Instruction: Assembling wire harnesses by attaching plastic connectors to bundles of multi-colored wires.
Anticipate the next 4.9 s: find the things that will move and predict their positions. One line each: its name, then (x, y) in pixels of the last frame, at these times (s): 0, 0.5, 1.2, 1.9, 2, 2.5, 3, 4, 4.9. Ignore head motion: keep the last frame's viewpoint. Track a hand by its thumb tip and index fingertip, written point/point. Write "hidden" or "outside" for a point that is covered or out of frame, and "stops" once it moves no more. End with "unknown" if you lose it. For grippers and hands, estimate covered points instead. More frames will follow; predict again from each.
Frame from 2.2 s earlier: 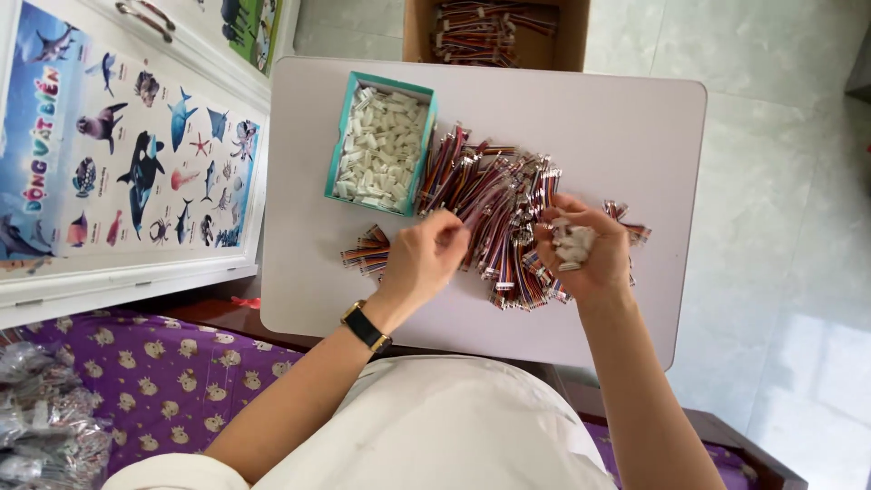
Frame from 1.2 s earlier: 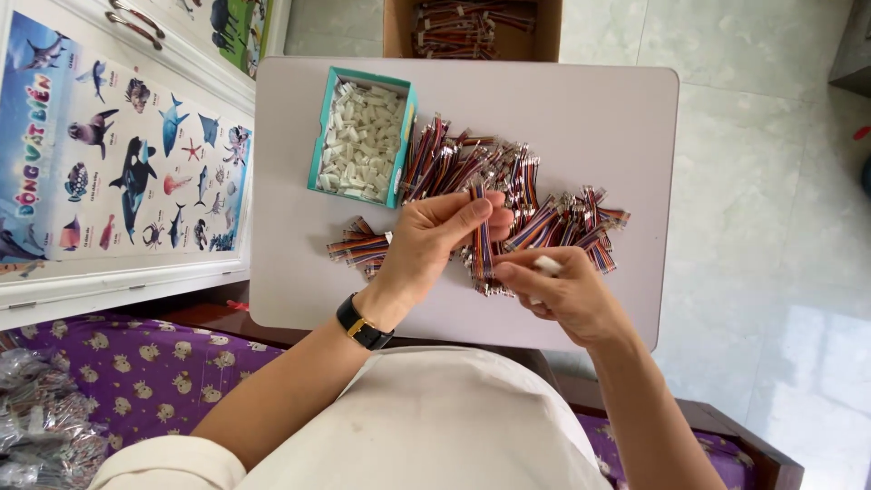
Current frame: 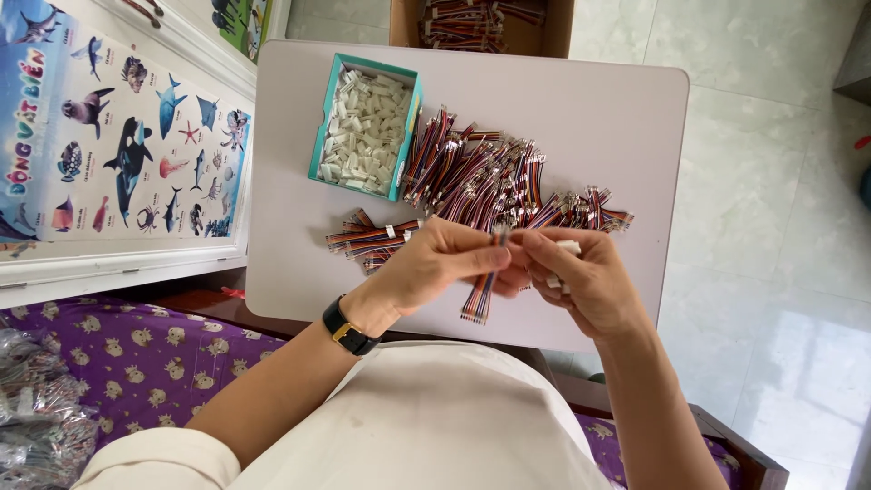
multi-colored ribbon wire: (486, 276) (472, 264) (462, 262) (436, 267) (441, 268) (444, 272) (445, 271) (450, 251) (380, 218)
handful of white plastic connectors: (562, 263) (553, 264) (531, 289) (544, 288) (548, 290) (554, 283) (550, 280) (537, 256) hidden
small white plastic connector: hidden hidden (497, 247) (497, 261) (498, 262) (500, 265) (495, 267) (492, 246) hidden
left hand: (505, 255)/(522, 256) (493, 244)/(504, 246) (497, 268)/(504, 268) (480, 270)/(476, 276) (481, 271)/(477, 277) (479, 279)/(486, 283) (481, 275)/(485, 282) (482, 250)/(470, 273) (503, 272)/(478, 290)
right hand: (529, 237)/(511, 235) (572, 221)/(510, 204) (511, 251)/(496, 249) (518, 261)/(500, 245) (518, 264)/(501, 248) (516, 265)/(503, 246) (508, 269)/(502, 253) (493, 249)/(495, 239) (515, 269)/(514, 267)

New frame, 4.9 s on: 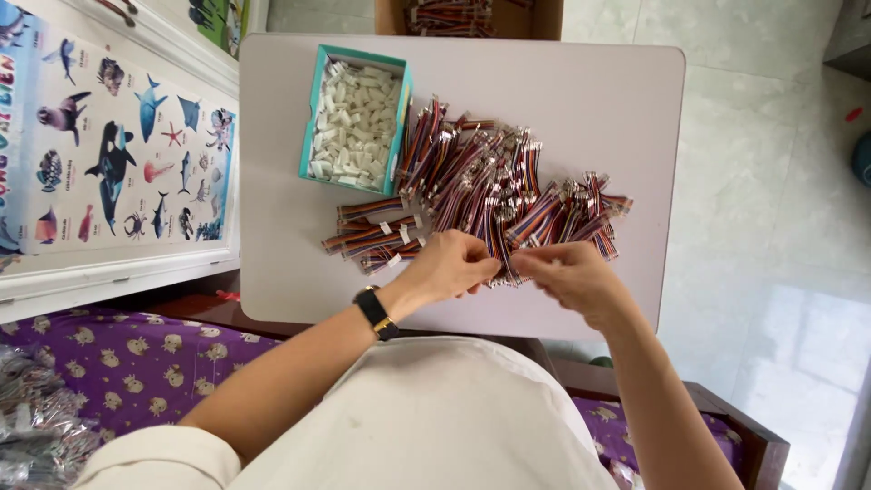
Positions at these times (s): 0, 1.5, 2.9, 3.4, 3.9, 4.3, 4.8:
multi-colored ribbon wire: (501, 248) (504, 275) (475, 259) (470, 254) (467, 253) (471, 250) (471, 243)
handful of white plastic connectors: hidden (584, 264) (589, 259) (590, 261) (584, 257) (585, 258) (562, 250)
left hand: (505, 265)/(481, 284) (536, 253)/(547, 268) (514, 266)/(515, 276) (513, 261)/(511, 267) (507, 258)/(514, 261) (506, 262)/(517, 261) (505, 252)/(504, 267)
right hand: (517, 261)/(516, 259) (546, 227)/(540, 226) (545, 251)/(530, 228) (544, 247)/(530, 226) (537, 252)/(537, 230) (542, 243)/(535, 226) (516, 251)/(520, 234)

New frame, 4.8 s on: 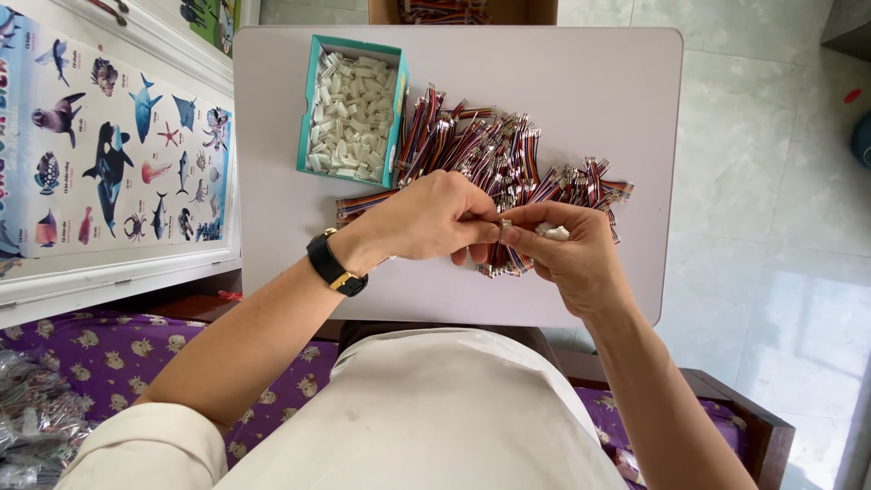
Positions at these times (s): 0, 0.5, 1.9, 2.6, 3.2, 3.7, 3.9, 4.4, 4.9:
multi-colored ribbon wire: hidden hidden (532, 204) (491, 240) (479, 233) (469, 239) (465, 241) (445, 252) (445, 251)
handful of white plastic connectors: (553, 233) (550, 235) (548, 254) (548, 246) (549, 238) (544, 252) (555, 261) (563, 256) (559, 254)
small white plastic connector: hidden hidden hidden hidden (524, 216) (514, 226) (512, 230) (512, 243) (504, 242)
left hand: (494, 236)/(494, 251) (492, 239)/(481, 257) (510, 224)/(527, 208) (514, 215)/(532, 223) (509, 226)/(520, 233) (505, 241)/(509, 251) (500, 242)/(504, 253) (485, 252)/(487, 262) (482, 257)/(490, 260)
right hand: (506, 236)/(510, 219) (502, 236)/(505, 219) (541, 205)/(518, 225) (548, 216)/(529, 210) (542, 212)/(499, 189) (527, 222)/(508, 206) (518, 233)/(508, 218) (526, 251)/(515, 228) (520, 245)/(504, 224)

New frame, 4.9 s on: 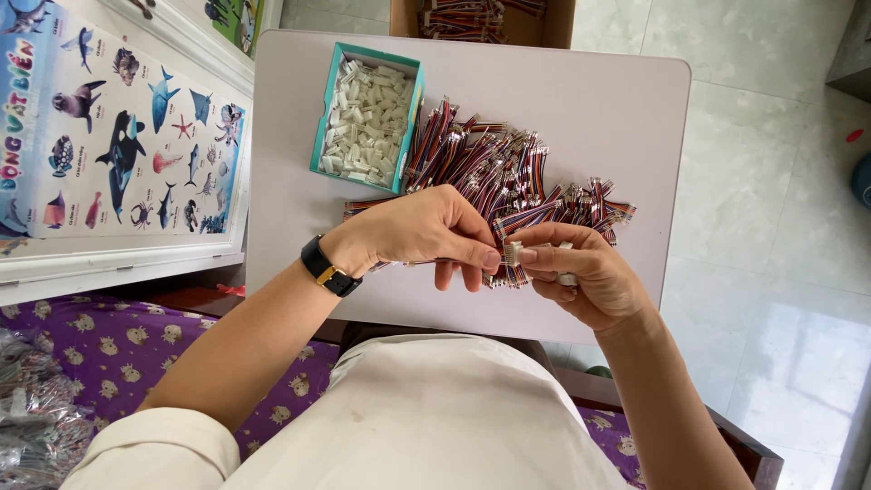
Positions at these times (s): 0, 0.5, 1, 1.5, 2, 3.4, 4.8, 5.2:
multi-colored ribbon wire: (456, 259) (455, 259) (450, 264) (448, 263) (456, 250) (479, 222) hidden hidden
multi-colored ribbon wire: hidden hidden hidden hidden hidden hidden (528, 208) (502, 213)
handful of white plastic connectors: (566, 268) (564, 269) (557, 266) (554, 261) (544, 252) (540, 252) (536, 275) (535, 260)
small white plastic connector: (513, 253) (514, 256) (507, 254) (503, 256) (502, 246) (501, 226) hidden hidden
left hand: (494, 267)/(500, 271) (495, 262)/(501, 269) (491, 265)/(497, 271) (488, 268)/(494, 270) (495, 256)/(488, 270) (475, 230)/(468, 231) (519, 247)/(517, 246) (510, 220)/(520, 220)
right hand: (529, 257)/(513, 236) (525, 262)/(517, 241) (517, 262)/(514, 242) (515, 261)/(512, 243) (501, 258)/(505, 239) (502, 230)/(502, 218) (521, 231)/(508, 235) (501, 259)/(498, 257)

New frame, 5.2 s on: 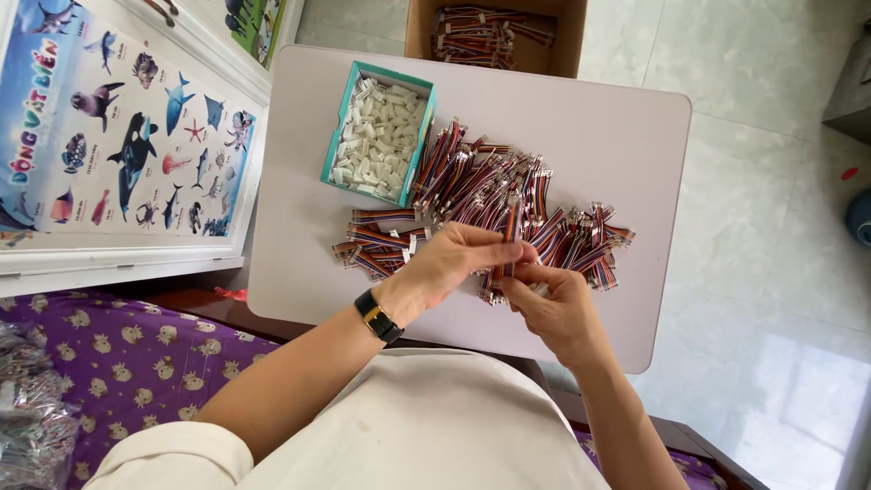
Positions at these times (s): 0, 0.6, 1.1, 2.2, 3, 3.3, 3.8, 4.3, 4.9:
multi-colored ribbon wire: (510, 240) (497, 287) (478, 268) (469, 278) (450, 276) (459, 272) (454, 275) (454, 273) (464, 262)
handful of white plastic connectors: (539, 287) (575, 268) (557, 270) (546, 292) (550, 281) (554, 282) (551, 278) (552, 283) (548, 269)
left hand: (518, 248)/(527, 248) (524, 268)/(537, 279) (504, 249)/(518, 253) (500, 272)/(510, 275) (487, 281)/(493, 288) (484, 283)/(493, 285) (488, 280)/(496, 281) (489, 282)/(495, 278) (492, 268)/(495, 276)
right hand: (506, 283)/(503, 282) (539, 240)/(531, 243) (566, 239)/(517, 216) (533, 256)/(510, 250) (526, 278)/(512, 256) (527, 277)/(514, 253) (519, 280)/(513, 257) (521, 275)/(512, 257) (512, 269)/(513, 254)

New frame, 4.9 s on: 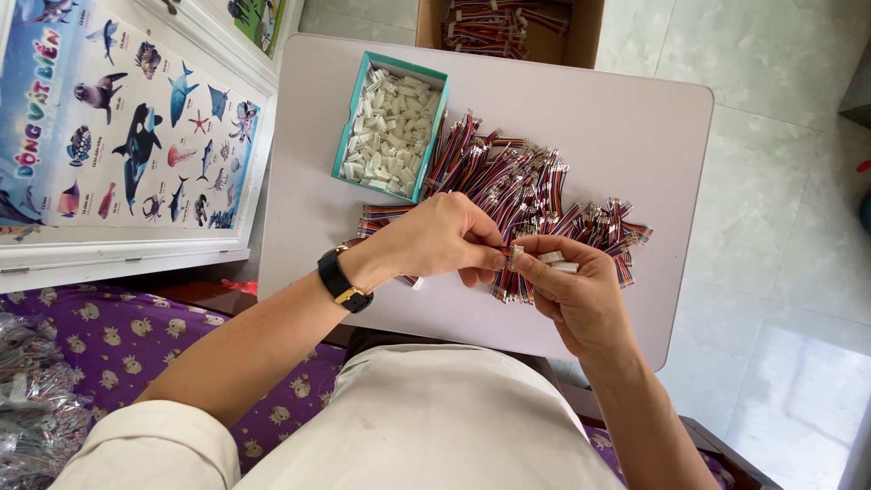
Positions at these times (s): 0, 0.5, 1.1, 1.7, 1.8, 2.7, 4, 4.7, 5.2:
multi-colored ribbon wire: (470, 256) (469, 251) (416, 255) (460, 245) (462, 240) (456, 239) hidden hidden hidden
multi-colored ribbon wire: hidden hidden hidden hidden hidden hidden (538, 232) (509, 273) (505, 281)
handful of white plastic connectors: (557, 263) (552, 259) (554, 262) (532, 259) (535, 259) (518, 262) hidden hidden hidden
small white plastic connector: (516, 255) (513, 249) (455, 252) (492, 246) (494, 240) (484, 240) hidden hidden hidden
left hand: (499, 262)/(502, 270) (505, 258)/(488, 281) (441, 260)/(439, 276) (478, 245)/(469, 251) (479, 248)/(474, 246) (476, 244)/(469, 257) (547, 254)/(549, 260) (524, 259)/(528, 263) (536, 266)/(538, 278)
right hand: (519, 263)/(520, 248) (511, 257)/(513, 242) (523, 254)/(520, 244) (502, 247)/(491, 249) (506, 243)/(495, 245) (495, 244)/(487, 248) (527, 278)/(518, 266) (535, 241)/(522, 234) (533, 232)/(520, 231)

